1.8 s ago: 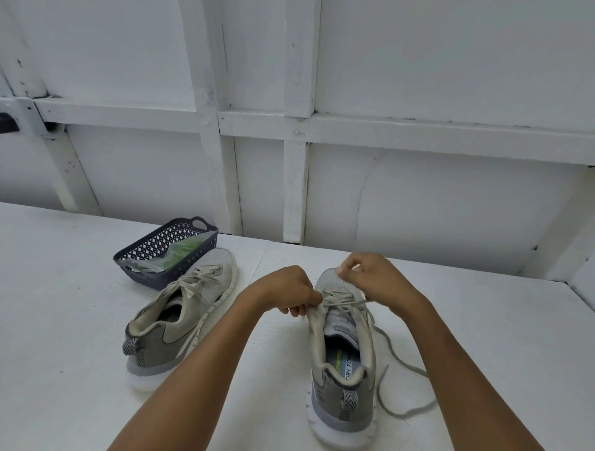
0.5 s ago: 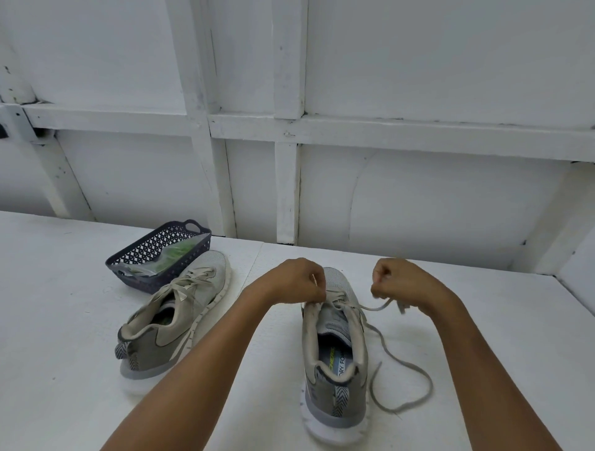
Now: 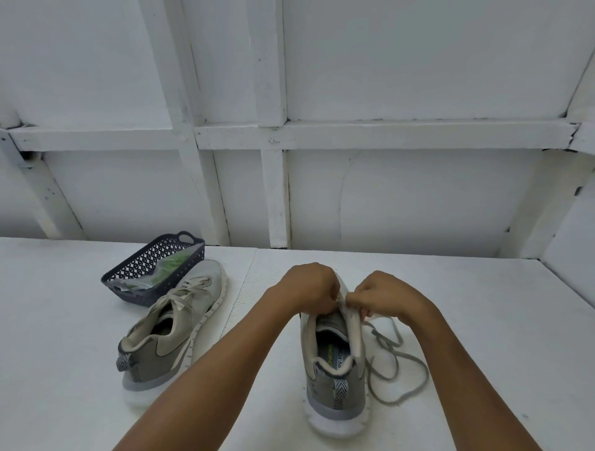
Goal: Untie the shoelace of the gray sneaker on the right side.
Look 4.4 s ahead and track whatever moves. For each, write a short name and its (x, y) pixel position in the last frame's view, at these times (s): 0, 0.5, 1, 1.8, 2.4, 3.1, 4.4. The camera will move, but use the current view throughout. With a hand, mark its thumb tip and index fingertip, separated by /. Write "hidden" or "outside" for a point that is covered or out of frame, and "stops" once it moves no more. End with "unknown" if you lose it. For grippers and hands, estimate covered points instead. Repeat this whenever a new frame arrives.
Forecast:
gray shoelace: (386, 349) (382, 350) (382, 354) (342, 302) (367, 348) (308, 301) (312, 298)
left hand: (333, 299)/(330, 299) (308, 274)/(301, 278) (336, 296)/(337, 297) (340, 277)/(342, 283) (330, 298)/(331, 299) (290, 270)/(291, 262) (298, 292)/(292, 303)
right hand: (348, 299)/(357, 317) (359, 305)/(363, 318) (354, 307)/(360, 320) (354, 307)/(363, 320) (353, 307)/(362, 320) (339, 299)/(356, 311) (317, 299)/(317, 301)

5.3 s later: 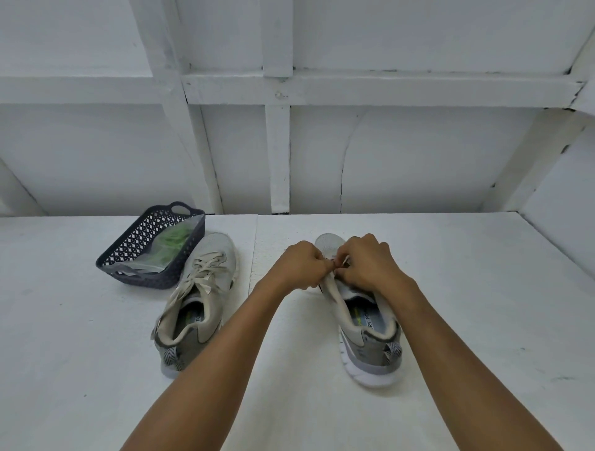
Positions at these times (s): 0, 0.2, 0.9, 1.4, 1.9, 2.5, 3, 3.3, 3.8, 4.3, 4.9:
gray shoelace: (335, 265) (336, 266) (366, 266) (346, 263) (374, 271) (390, 294) (388, 292) (390, 294) (392, 296) (350, 261) (392, 299)
left hand: (328, 261)/(321, 277) (328, 263)/(322, 279) (322, 265)/(322, 277) (320, 266)/(323, 278) (331, 262)/(332, 261) (340, 264)/(335, 265) (348, 271)/(342, 265) (350, 270)/(338, 257) (356, 270)/(351, 261) (317, 239)/(315, 235) (346, 266)/(341, 262)
right hand: (336, 265)/(334, 263) (339, 262)/(335, 266) (336, 251)/(342, 258) (339, 265)/(346, 267) (349, 260)/(369, 259) (362, 266)/(379, 270) (361, 266)/(374, 270) (365, 263)/(368, 261) (374, 267)/(372, 267) (370, 270)/(380, 271) (366, 270)/(374, 276)

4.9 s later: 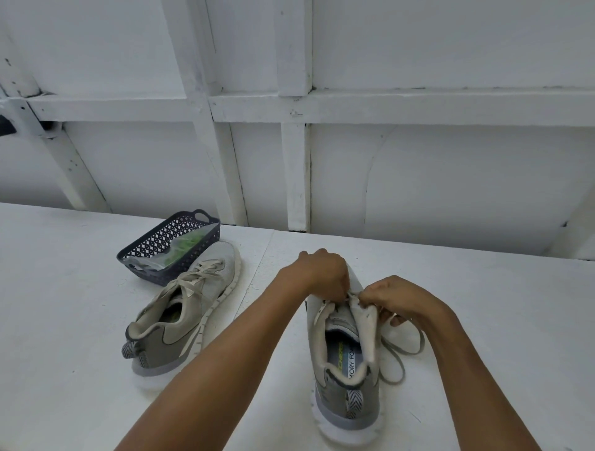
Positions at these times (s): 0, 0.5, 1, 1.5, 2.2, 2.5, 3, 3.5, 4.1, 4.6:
gray shoelace: (390, 342) (341, 290) (340, 284) (336, 288) (341, 286) (338, 285) (371, 316) (356, 289) (347, 286) (338, 284)
left hand: (342, 293)/(339, 288) (344, 244)/(337, 246) (342, 236)/(344, 244) (313, 289)/(306, 293) (324, 285)/(309, 296) (306, 291)/(298, 299) (308, 290)/(304, 298) stops
right hand: (361, 302)/(366, 310) (360, 299)/(363, 309) (362, 300)/(368, 310) (360, 295)/(370, 304) (360, 291)/(358, 286) (359, 291)/(337, 280) (326, 297)/(325, 296) (342, 258)/(344, 251) (333, 255)/(333, 261) (328, 258)/(329, 265)

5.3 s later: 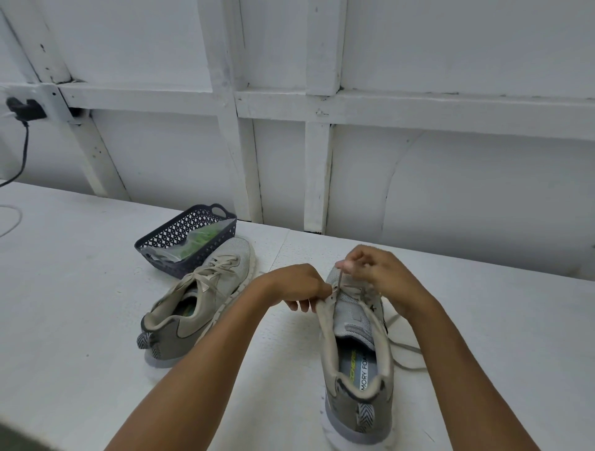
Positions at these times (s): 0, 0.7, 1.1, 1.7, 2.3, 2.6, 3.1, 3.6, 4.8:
gray shoelace: (355, 292) (361, 292) (388, 311) (413, 344) (414, 342) (407, 331) (414, 341) (360, 294) (332, 292)
left hand: (325, 292)/(320, 301) (326, 293)/(321, 304) (330, 290)/(326, 300) (357, 289)/(353, 291) (356, 298)/(355, 296) (369, 261)/(367, 267) (361, 290)/(362, 292) (358, 277)/(354, 277) (331, 285)/(329, 283)
right hand: (343, 263)/(347, 269) (360, 258)/(359, 269) (360, 279)/(374, 293) (376, 301)/(399, 309) (375, 304)/(389, 307) (377, 303)/(391, 307) (374, 303)/(390, 309) (375, 303)/(389, 307) (353, 287)/(343, 277)

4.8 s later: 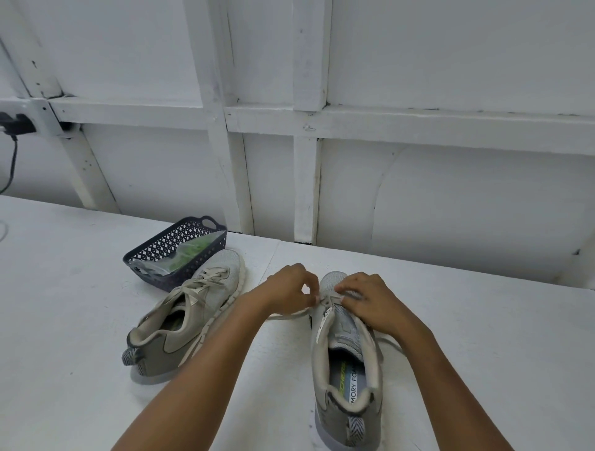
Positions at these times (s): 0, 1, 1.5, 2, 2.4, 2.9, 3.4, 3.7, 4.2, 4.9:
gray sneaker: (346, 366) (346, 368) (346, 366) (347, 366) (348, 366) (346, 364) (347, 364) (328, 359) stops
gray shoelace: (321, 302) (296, 304) (290, 307) (290, 318) (281, 306) (292, 320) (272, 307) (270, 309) (259, 313) (210, 364)
left hand: (320, 296)/(318, 293) (309, 258)/(308, 259) (309, 280)/(314, 281) (312, 296)/(309, 296) (297, 254)/(298, 258) (313, 292)/(314, 293) (259, 265)/(270, 268) (282, 262)/(287, 263) (271, 244)/(271, 246) (213, 348)/(209, 357)
right hand: (341, 297)/(332, 288) (344, 296)/(332, 287) (346, 298)/(333, 287) (347, 299)/(332, 289) (347, 300)/(333, 290) (345, 301)/(331, 290) (348, 298)/(333, 289) (315, 267)/(307, 258) (299, 275)/(286, 286) (255, 384)/(219, 393)

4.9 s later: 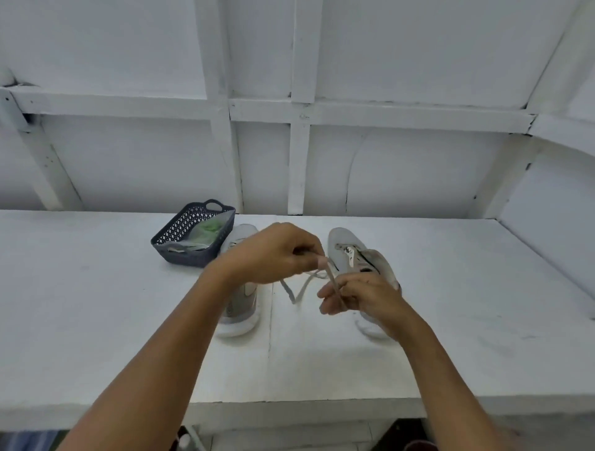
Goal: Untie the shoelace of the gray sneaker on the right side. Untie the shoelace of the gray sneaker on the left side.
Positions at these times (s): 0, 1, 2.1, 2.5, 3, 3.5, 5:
gray shoelace: (314, 277) (335, 303) (355, 313) (376, 308) (365, 312) (372, 316) (425, 321)
left hand: (324, 261)/(320, 268) (324, 295)/(315, 301) (351, 343)/(343, 351) (345, 301)/(345, 313) (350, 272)/(348, 279) (362, 316)/(360, 327) (405, 328)/(411, 307)
right hand: (339, 287)/(321, 295) (353, 328)/(336, 328) (364, 294)/(337, 304) (408, 279)/(358, 292) (382, 282)/(353, 313) (390, 279)/(344, 291) (444, 302)/(438, 328)

